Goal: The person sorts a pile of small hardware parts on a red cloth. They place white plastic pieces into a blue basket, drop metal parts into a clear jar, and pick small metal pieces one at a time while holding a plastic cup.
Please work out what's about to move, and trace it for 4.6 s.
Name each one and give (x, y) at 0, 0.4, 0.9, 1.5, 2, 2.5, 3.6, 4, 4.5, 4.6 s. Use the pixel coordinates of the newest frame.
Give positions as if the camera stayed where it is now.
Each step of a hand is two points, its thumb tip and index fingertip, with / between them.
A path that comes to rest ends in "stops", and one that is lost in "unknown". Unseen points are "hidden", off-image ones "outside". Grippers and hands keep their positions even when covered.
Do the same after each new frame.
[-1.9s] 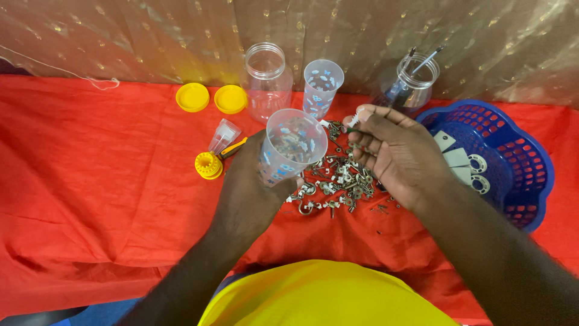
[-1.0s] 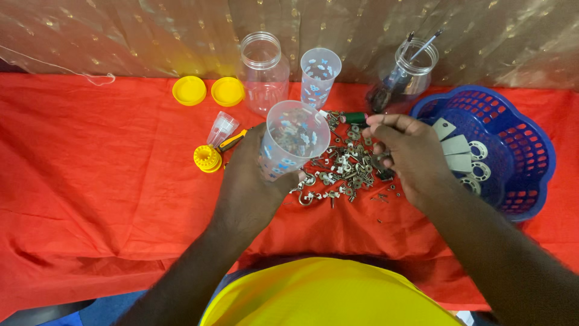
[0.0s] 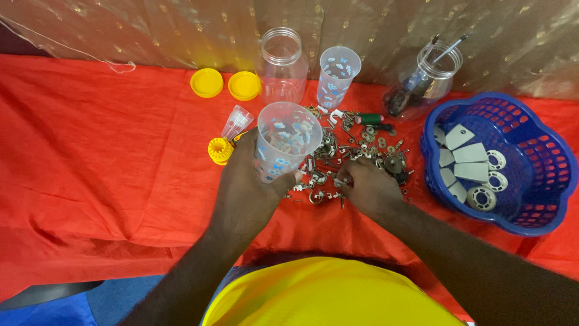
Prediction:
clear plastic cup with blue print: (286, 139) (287, 139) (290, 138) (296, 141) (283, 136) (272, 136) (278, 134) (289, 135) (293, 139) (295, 140)
white plastic wall plug: (340, 182) (352, 168) (385, 151) (354, 109) hidden hidden hidden hidden hidden hidden
white plastic wall plug: hidden hidden hidden hidden hidden hidden (354, 158) (376, 143) (364, 101) (347, 97)
left hand: (300, 178)/(277, 131) (300, 177)/(279, 132) (303, 175)/(286, 130) (309, 178)/(292, 134) (298, 177)/(276, 128) (285, 173)/(257, 126) (291, 175)/(266, 126) (303, 174)/(280, 127) (306, 177)/(287, 129) (305, 178)/(289, 131)
right hand: (338, 187)/(344, 178) (353, 167)/(355, 161) (392, 146)/(389, 143) (366, 98)/(368, 93) (344, 104)/(342, 103) (314, 168)/(316, 160) (353, 146)/(350, 147) (389, 141)/(382, 134) (382, 100)/(377, 100) (364, 94)/(360, 92)

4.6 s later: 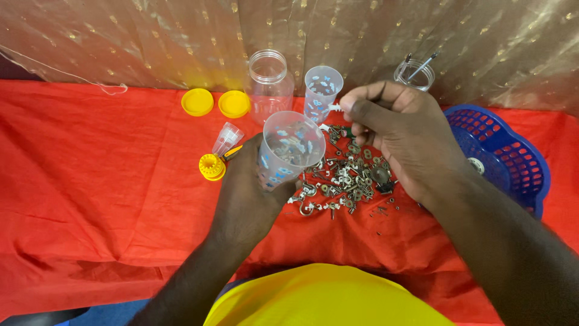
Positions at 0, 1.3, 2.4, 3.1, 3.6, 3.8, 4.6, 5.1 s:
clear plastic cup with blue print: (289, 149) (254, 153) (292, 148) (308, 149) (306, 148) (300, 149) (290, 153) (259, 151)
white plastic wall plug: hidden hidden (365, 163) (372, 117) hidden hidden hidden hidden
left hand: (300, 183)/(284, 140) (271, 188)/(242, 144) (303, 183)/(283, 139) (316, 186)/(302, 141) (315, 185)/(299, 139) (311, 186)/(296, 139) (304, 189)/(284, 143) (276, 186)/(245, 144)
right hand: (350, 105)/(347, 103) (296, 193)/(295, 186) (372, 156)/(369, 158) (386, 115)/(371, 105) (339, 112)/(333, 109) (367, 104)/(358, 107) (360, 194)/(360, 186) (344, 201)/(344, 193)

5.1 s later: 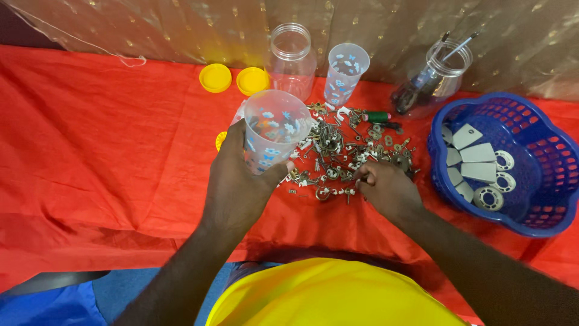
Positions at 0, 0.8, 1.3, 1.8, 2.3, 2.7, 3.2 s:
clear plastic cup with blue print: (274, 129) (252, 135) (258, 137) (265, 135) (287, 123) (298, 120) (290, 116)
small white plastic piece: hidden hidden hidden (320, 167) (352, 119) (348, 87) hidden
left hand: (290, 167)/(260, 122) (271, 171)/(238, 128) (279, 173)/(246, 129) (281, 172)/(251, 123) (303, 162)/(278, 116) (310, 158)/(287, 109) (303, 154)/(280, 108)
right hand: (359, 187)/(359, 179) (333, 160)/(333, 153) (320, 174)/(314, 157) (322, 171)/(330, 167) (353, 127)/(356, 120) (363, 82)/(369, 81) (344, 83)/(337, 81)

